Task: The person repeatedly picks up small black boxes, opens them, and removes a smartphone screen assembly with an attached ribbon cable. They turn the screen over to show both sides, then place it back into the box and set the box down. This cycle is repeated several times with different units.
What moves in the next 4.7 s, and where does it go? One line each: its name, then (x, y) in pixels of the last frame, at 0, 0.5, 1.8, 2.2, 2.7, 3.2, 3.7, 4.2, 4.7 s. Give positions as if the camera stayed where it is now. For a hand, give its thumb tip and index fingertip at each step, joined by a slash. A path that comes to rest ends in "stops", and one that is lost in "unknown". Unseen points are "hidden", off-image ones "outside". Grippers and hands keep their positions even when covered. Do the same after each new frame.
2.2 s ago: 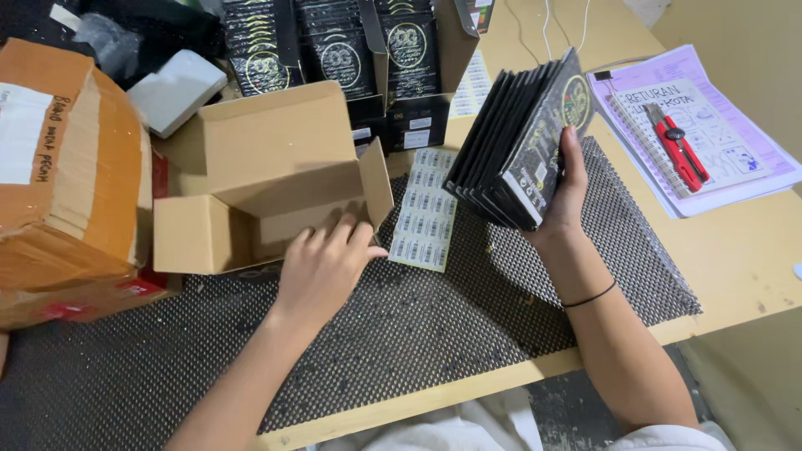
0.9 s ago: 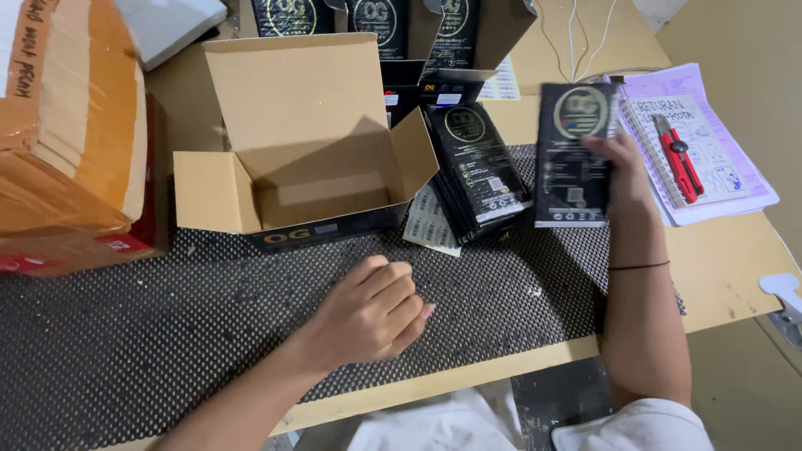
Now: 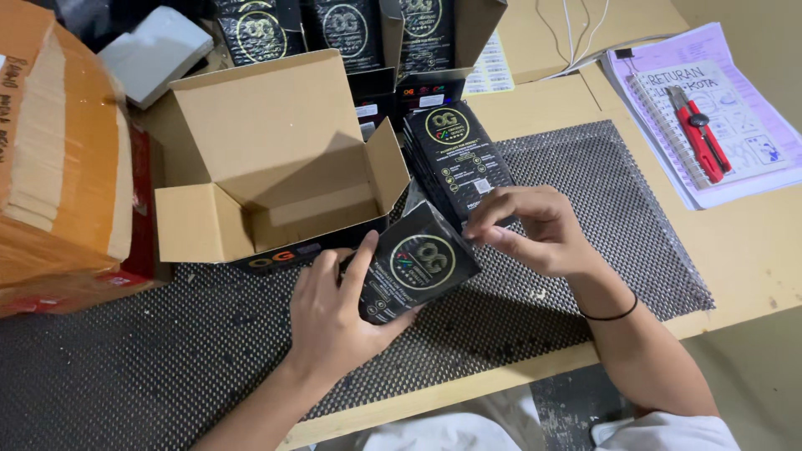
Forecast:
single black OG screen packet: (411, 266) (424, 284) (341, 284) stops
phone screen assembly with ribbon cable: hidden hidden (425, 227) (425, 213) (421, 221) (421, 223) (413, 218) (472, 176) (490, 153)
left hand: (416, 307)/(371, 237) (399, 312)/(406, 268) (411, 335)/(403, 302) (412, 326)/(423, 326) (392, 326)/(389, 358) (396, 329)/(407, 344) (414, 321)/(425, 316) (407, 310)/(423, 303) (426, 339)/(428, 306)
right hand: (484, 235)/(475, 240) (466, 285)/(458, 274) (436, 297)/(433, 278) (439, 285)/(432, 245) (438, 292)/(433, 251) (438, 295)/(432, 258) (426, 287)/(420, 246) (467, 236)/(474, 199) (505, 191)/(507, 165)

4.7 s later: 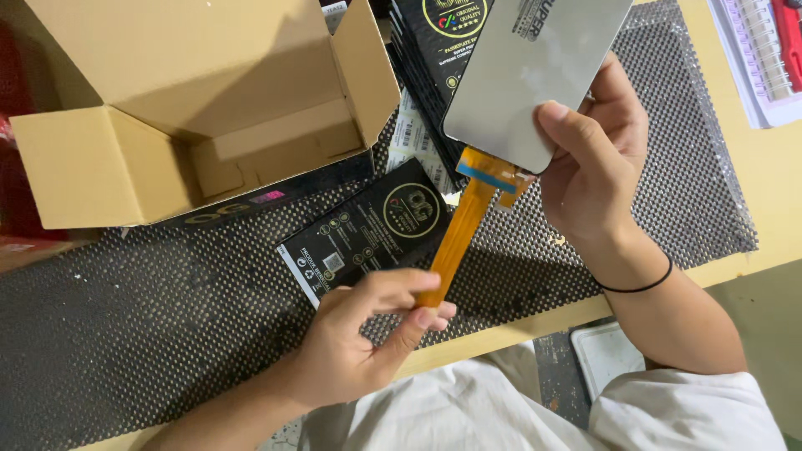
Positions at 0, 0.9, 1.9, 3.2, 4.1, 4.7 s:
phone screen assembly with ribbon cable: (541, 44) (496, 102) (509, 103) (398, 211) (371, 285) (382, 249)
left hand: (432, 326)/(434, 281) (443, 351)/(445, 339) (453, 363)/(454, 338) (432, 320)/(451, 336) (427, 384)/(411, 348) (437, 351)/(434, 335)
right hand: (553, 109)/(556, 64) (528, 122)/(534, 90) (537, 133)/(534, 104) (465, 311)/(442, 284) (419, 313)/(378, 305) (431, 289)/(407, 282)

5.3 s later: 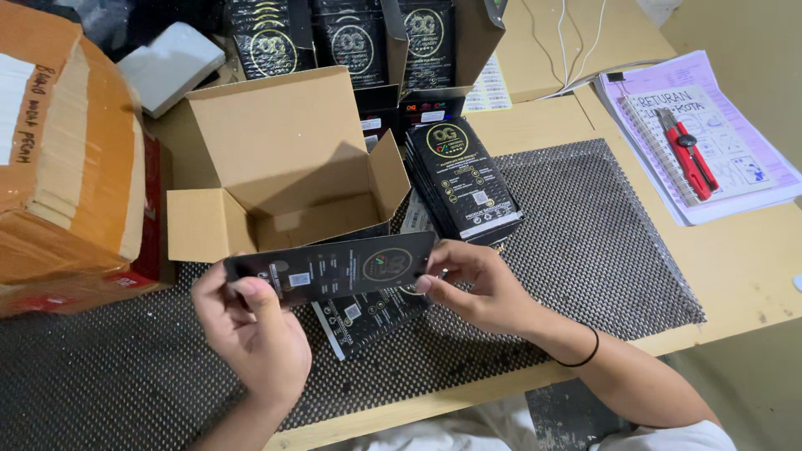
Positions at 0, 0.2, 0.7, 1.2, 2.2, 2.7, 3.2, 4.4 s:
phone screen assembly with ribbon cable: (332, 268) (355, 238) (415, 247) (407, 230) (424, 242) (421, 251) (385, 266) (376, 259)
clear printed protective film: (332, 268) (355, 238) (415, 247) (395, 280) (484, 307) (465, 326) (397, 356) (375, 350)
left hand: (244, 282)/(238, 270) (290, 267)/(276, 245) (405, 318)/(387, 263) (389, 303)/(362, 249) (394, 356)/(375, 270) (363, 353)/(362, 263) (320, 339)/(328, 253) (308, 335)/(319, 256)
right hand: (420, 285)/(420, 285) (452, 254)/(442, 239) (477, 203)/(477, 201) (425, 333)/(413, 326) (551, 235)/(543, 234) (554, 270)/(558, 267) (513, 317)/(508, 315) (488, 331)/(484, 330)

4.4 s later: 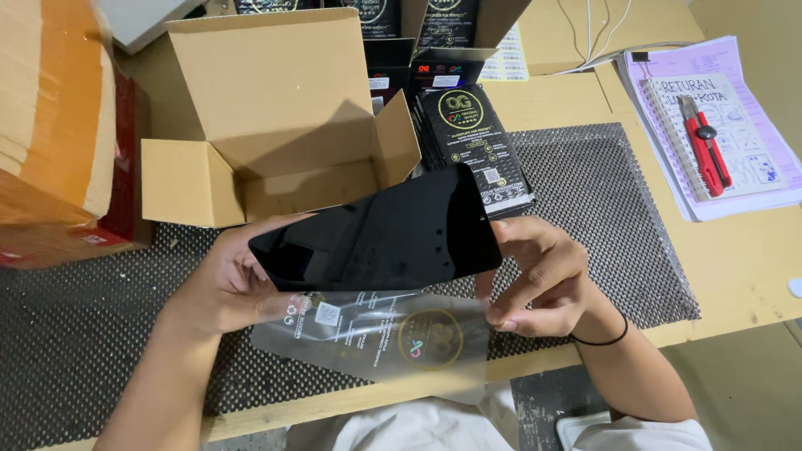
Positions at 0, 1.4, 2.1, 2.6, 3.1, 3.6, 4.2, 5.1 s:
phone screen assembly with ribbon cable: (382, 234) (404, 275) (368, 270) (372, 272) (378, 262) (403, 243) (387, 198) (405, 206)
clear printed protective film: (376, 332) (410, 248) (373, 264) (370, 271) (380, 266) (412, 236) (387, 198) (405, 206)
left hand: (302, 310)/(318, 226) (341, 259)/(376, 237) (304, 240)/(341, 235) (301, 238)/(341, 239) (310, 248)/(346, 235) (330, 236)/(361, 213) (315, 223)/(347, 194) (350, 248)/(367, 213)
right hand: (498, 321)/(496, 319) (501, 206)/(500, 212) (486, 248)/(485, 251) (479, 269)/(479, 271) (487, 248)/(486, 252) (509, 223)/(506, 226) (480, 206)/(484, 194) (441, 212)/(413, 192)

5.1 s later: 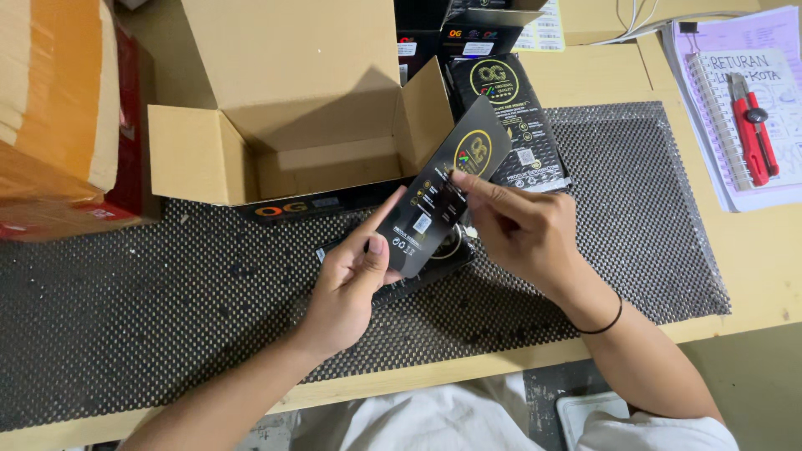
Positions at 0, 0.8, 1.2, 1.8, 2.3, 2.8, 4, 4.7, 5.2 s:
phone screen assembly with ribbon cable: (441, 190) (482, 211) (473, 234) (471, 236) (456, 248) (456, 256) (468, 217) (478, 188) (464, 182)
clear printed protective film: (441, 190) (482, 211) (473, 234) (471, 236) (456, 248) (456, 256) (468, 217) hidden hidden
left hand: (381, 235)/(398, 197) (411, 274)/(427, 234) (453, 292)/(448, 275) (416, 278)/(430, 304) (444, 278)/(439, 295) (447, 283)/(426, 316) (426, 277)/(424, 227) (431, 288)/(439, 286) (441, 304)/(464, 305)
right hand: (479, 198)/(451, 176) (512, 203)/(518, 224) (491, 220)/(478, 215) (488, 213)/(471, 210) (474, 236)/(455, 231) (471, 235)/(449, 233) (533, 261)/(483, 201) (500, 234)/(479, 237) (496, 222)/(484, 238)

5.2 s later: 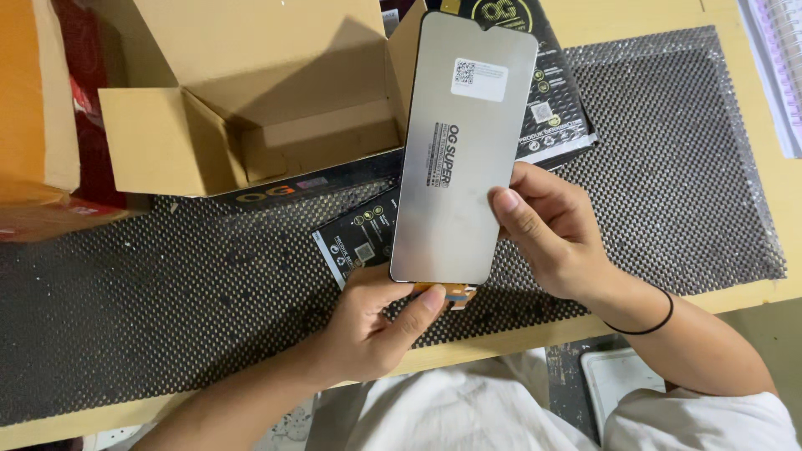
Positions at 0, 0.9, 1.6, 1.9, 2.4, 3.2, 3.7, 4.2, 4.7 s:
phone screen assembly with ribbon cable: (461, 150) (463, 154) (521, 110) (544, 97) (532, 109) (513, 127) (465, 139) (430, 197) (424, 223)
left hand: (437, 296)/(467, 291) (451, 300)/(455, 295) (438, 276)/(458, 262) (449, 302)/(450, 246) (474, 369)/(473, 358) (469, 366)/(471, 363) (475, 334)/(477, 332) (459, 327)/(464, 318) (462, 353)/(466, 344)
right hand: (502, 195)/(488, 214) (498, 202)/(483, 215) (559, 156)/(534, 155) (600, 109)/(613, 155) (597, 104)/(572, 120) (575, 113)/(560, 138) (505, 187)/(489, 210) (486, 234)/(479, 255) (486, 262)/(476, 273)

